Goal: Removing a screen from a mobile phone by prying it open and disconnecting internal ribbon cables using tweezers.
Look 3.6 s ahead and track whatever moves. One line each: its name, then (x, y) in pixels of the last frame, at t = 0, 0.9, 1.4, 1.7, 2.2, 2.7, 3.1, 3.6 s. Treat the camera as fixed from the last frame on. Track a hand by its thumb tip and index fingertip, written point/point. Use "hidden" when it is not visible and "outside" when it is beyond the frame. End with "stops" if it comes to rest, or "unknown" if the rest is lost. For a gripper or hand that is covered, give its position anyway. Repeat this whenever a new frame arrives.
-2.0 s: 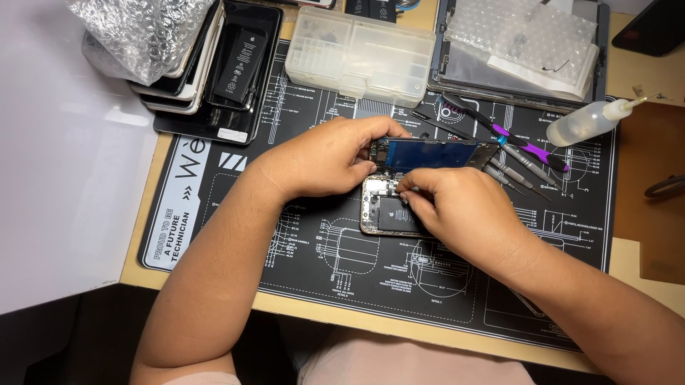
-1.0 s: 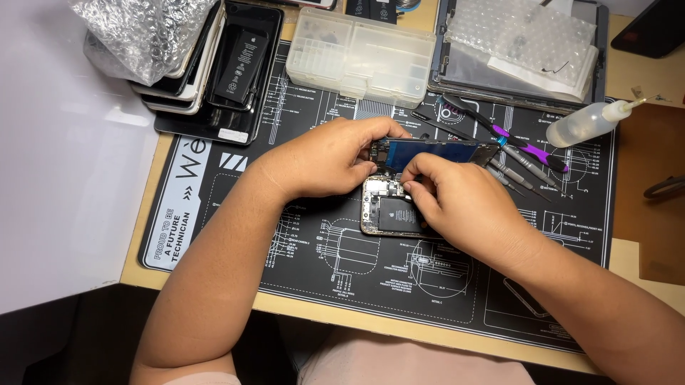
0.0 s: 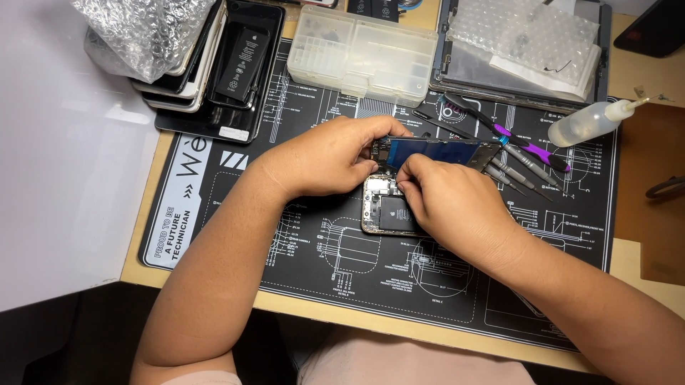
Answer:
phone screen with blue backing: (435, 152) (435, 150) (430, 155) (432, 156) (433, 159) (433, 159) (432, 159) (439, 169)
left hand: (371, 163)/(408, 137) (369, 163)/(407, 136) (368, 166)/(410, 146) (370, 168)/(408, 147) (373, 174)/(410, 147) (376, 191)/(411, 145) (383, 190)/(409, 150) (403, 161)/(411, 166)
right hand: (407, 186)/(410, 185) (409, 183)/(407, 182) (458, 170)/(448, 170) (469, 191)/(460, 184) (414, 247)/(422, 215) (457, 214)/(448, 200) (548, 190)/(560, 199) (521, 160)/(527, 159)

